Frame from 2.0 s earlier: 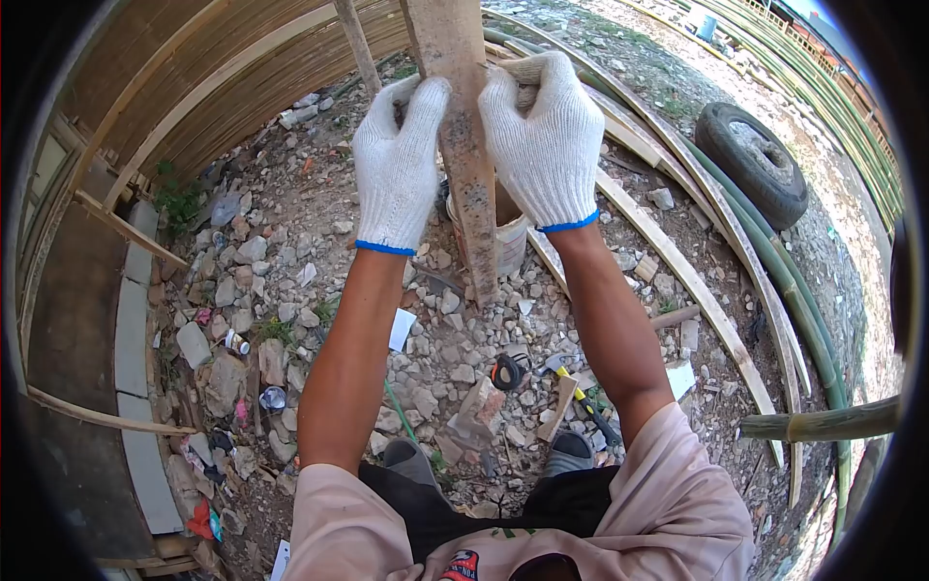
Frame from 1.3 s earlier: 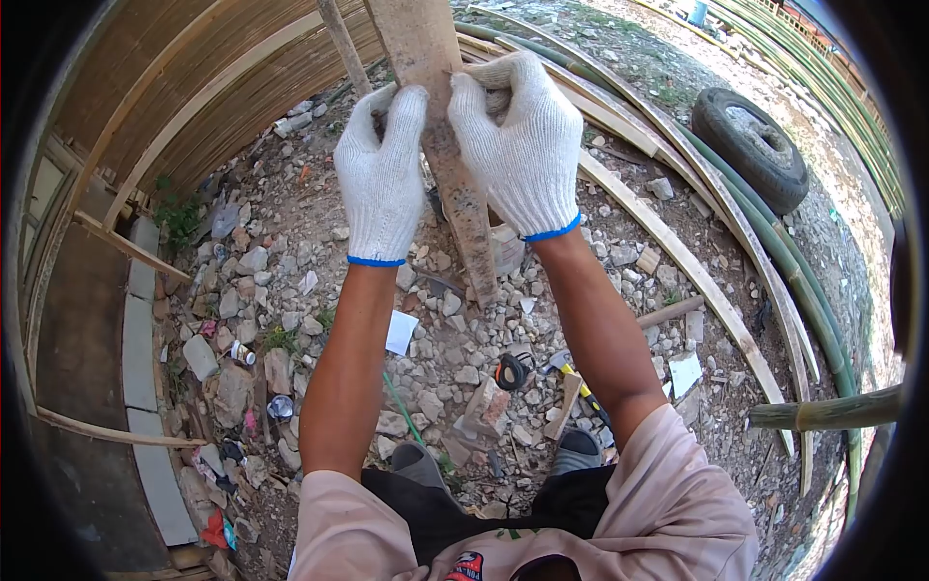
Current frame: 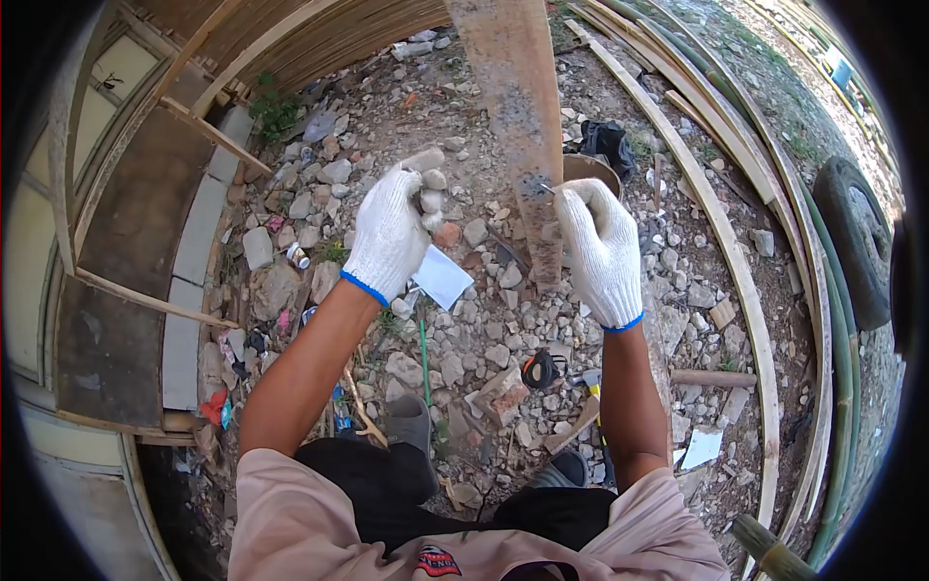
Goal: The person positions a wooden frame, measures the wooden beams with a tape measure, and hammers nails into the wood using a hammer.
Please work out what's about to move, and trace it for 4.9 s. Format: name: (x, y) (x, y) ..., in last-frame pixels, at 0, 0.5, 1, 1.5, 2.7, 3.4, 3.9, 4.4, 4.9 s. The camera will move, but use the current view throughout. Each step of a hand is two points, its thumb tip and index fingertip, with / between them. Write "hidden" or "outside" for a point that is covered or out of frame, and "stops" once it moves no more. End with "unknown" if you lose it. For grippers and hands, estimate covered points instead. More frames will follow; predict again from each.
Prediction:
orange and black tape measure: (540, 370) (540, 370) (540, 370) hidden (332, 342) (308, 392) (320, 345) (317, 355) (320, 342)
small metal nail: (549, 189) (512, 293) hidden hidden hidden (248, 354) (248, 310) (223, 328) hidden
small metal nail: hidden (297, 313) (264, 390) hidden hidden hidden hidden hidden hidden
left hand: (414, 176)/(433, 157) (301, 312)/(311, 290) (254, 386)/(282, 359) (190, 341)/(186, 340) (264, 356)/(272, 354) (248, 376)/(259, 377) (254, 326)/(272, 327) (239, 338)/(243, 334) (247, 336)/(251, 325)
right hand: (565, 193)/(559, 200) (523, 296)/(516, 302) (538, 366)/(540, 363) (534, 370)/(531, 372) (262, 342)/(272, 343) (251, 351)/(254, 353) (248, 306)/(254, 308) (224, 323)/(221, 321) (217, 300)/(218, 299)

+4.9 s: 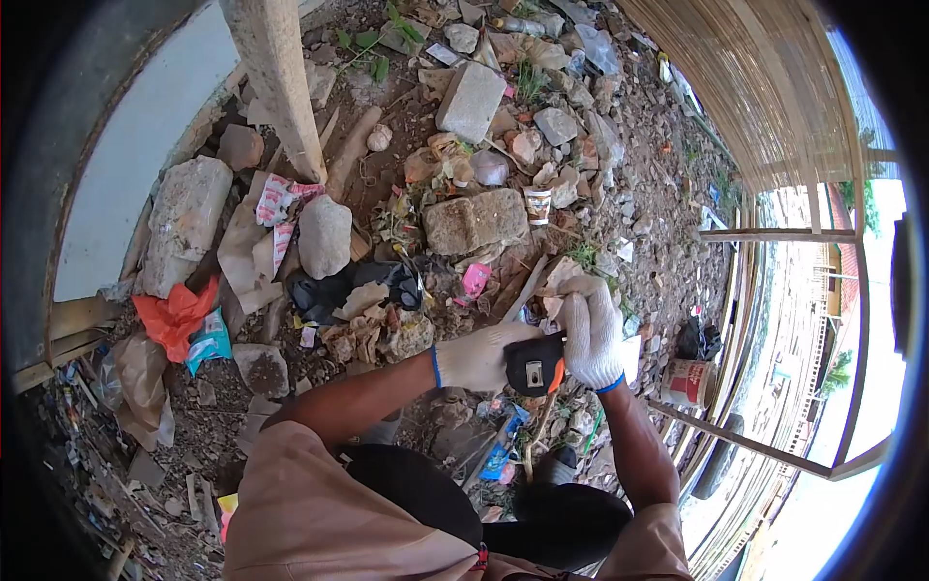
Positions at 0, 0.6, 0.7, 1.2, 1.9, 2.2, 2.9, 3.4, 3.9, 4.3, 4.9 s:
orange and black tape measure: (534, 366) (537, 313) (534, 302) (525, 298) (357, 260) (237, 269) (196, 91) (286, 62) (290, 64) (314, 80) (329, 94)
left hand: (532, 365)/(545, 348) (532, 373)/(530, 262) (531, 360)/(538, 253) (547, 327)/(551, 253) (327, 424)/(332, 207) (145, 475)/(191, 167) (95, 140)/outside (84, 113)/(239, 0) (114, 102)/(241, 25) (170, 78)/(245, 47) (205, 80)/(251, 61)
right hand: (574, 298)/(566, 287) (561, 229)/(563, 224) (565, 222)/(566, 219) (614, 192)/(612, 186) unknown

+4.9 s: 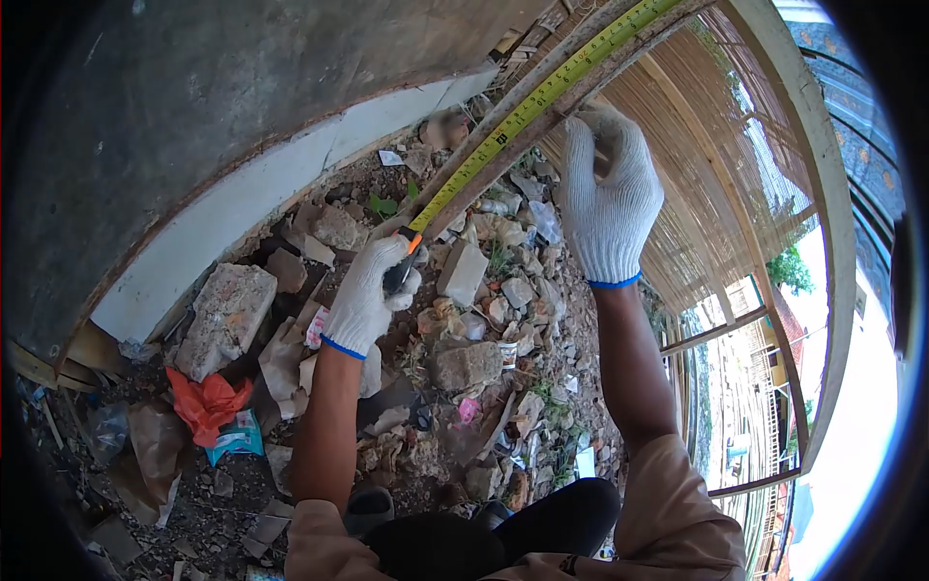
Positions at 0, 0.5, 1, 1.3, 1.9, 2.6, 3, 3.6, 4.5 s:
small metal nail: (560, 115) (550, 105) (550, 104) (558, 111) (555, 107) (561, 112) (555, 107) (566, 116) (514, 49)
right hand: (570, 130)/(586, 125) (561, 118)/(587, 107) (559, 118)/(595, 98) (561, 123)/(588, 115) (561, 123)/(573, 144) (567, 119)/(579, 144) (562, 121)/(574, 136) (569, 128)/(577, 148) (553, 60)/(560, 41)

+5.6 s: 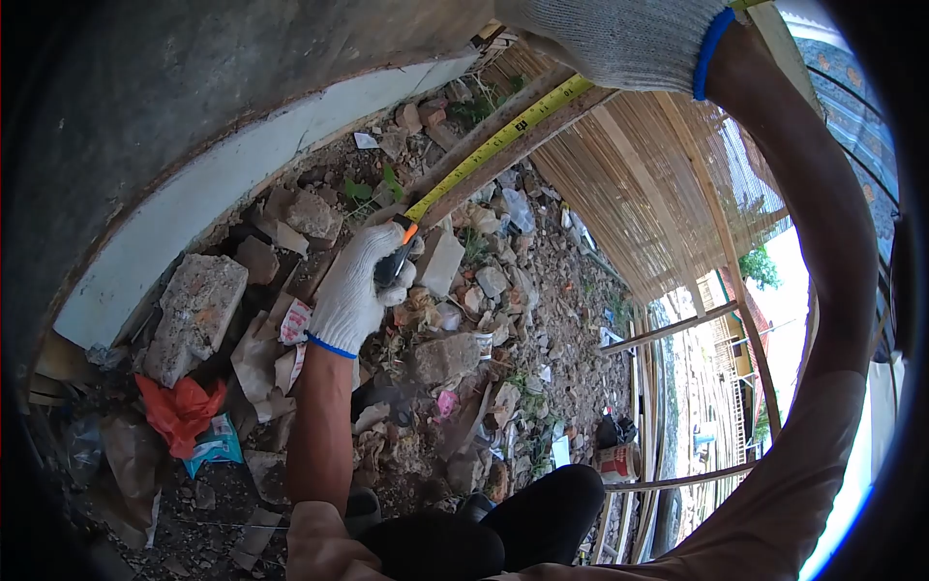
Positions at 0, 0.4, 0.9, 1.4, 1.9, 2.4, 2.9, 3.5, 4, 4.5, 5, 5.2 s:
orange and black tape measure: (396, 250) (395, 254) (396, 253) (397, 253) (397, 254) (393, 257) (384, 258) (316, 365) (352, 553) hidden (832, 504) (791, 535)
small metal nail: hidden hidden hidden hidden hidden hidden (649, 30) (550, 381) hidden hidden hidden hidden
right hand: (546, 36)/(562, 25) (568, 38)/(590, 47) (552, 32)/(587, 38) (566, 35)/(585, 44) (566, 36)/(572, 28) (570, 44)/(580, 40) (680, 70)/(681, 39) (563, 386)/(564, 377) (593, 462)/(570, 454) (716, 530)/(704, 541) outside unknown

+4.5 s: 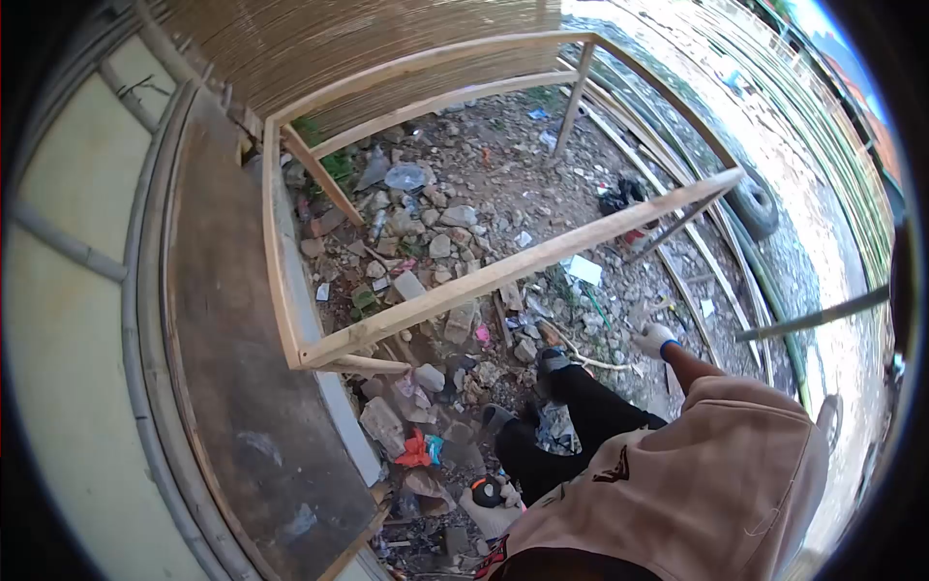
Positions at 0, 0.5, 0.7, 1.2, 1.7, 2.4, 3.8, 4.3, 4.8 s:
orange and black tape measure: (486, 492) (522, 423) (600, 389) (701, 310) (711, 275) (723, 280) hidden (687, 256) (687, 256)
left hand: (464, 487)/(495, 480) (546, 402)/(567, 414) (637, 363)/(649, 380) (744, 283)/(745, 304) (747, 245)/(749, 261) (735, 242)/(738, 255) (676, 259)/(670, 255) stops
right hand: (633, 340)/(640, 343) (691, 431)/(689, 437) (714, 432)/(709, 438) (770, 311)/(760, 317) (745, 419)/(737, 432) (763, 248)/(759, 257) (686, 242)/(683, 242) (683, 261)/(679, 264) (671, 259)/(671, 260)

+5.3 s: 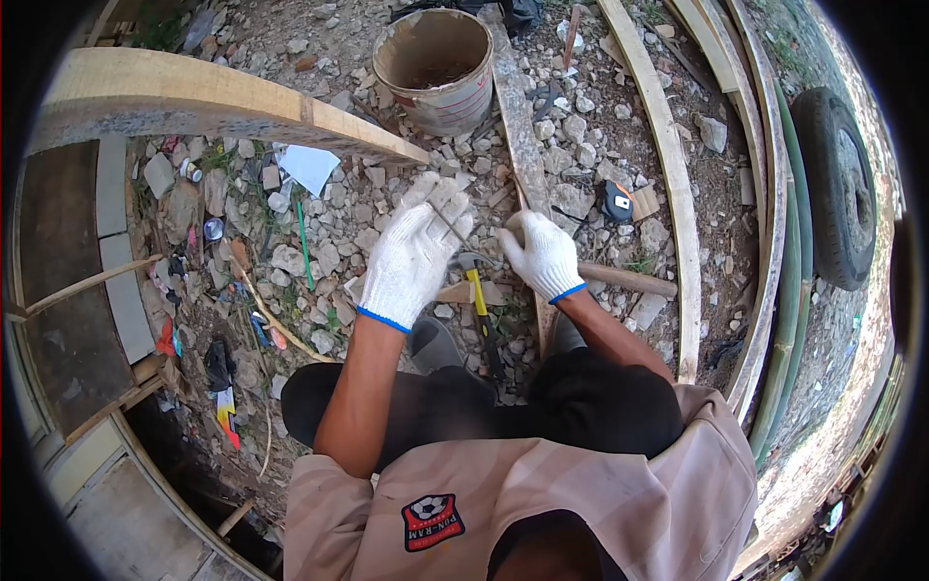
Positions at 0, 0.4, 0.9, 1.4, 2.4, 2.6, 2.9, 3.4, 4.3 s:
claw hammer with yellow and black handle: (480, 308) (475, 301) (480, 228) hidden outside (481, 42) (498, 44) (504, 64) (409, 76)
small metal nail: (444, 219) (437, 232) (394, 213) (350, 200) (225, 167) (139, 302) (68, 242) hidden hidden
left hand: (422, 205)/(432, 177) (417, 213)/(422, 173) (340, 174)/(356, 121) (320, 123)/(324, 35) (209, 194)/(218, 164) (127, 279)/(120, 247) unknown
right hand: (503, 237)/(518, 235) (472, 322)/(489, 312) (488, 257)/(501, 250) unknown

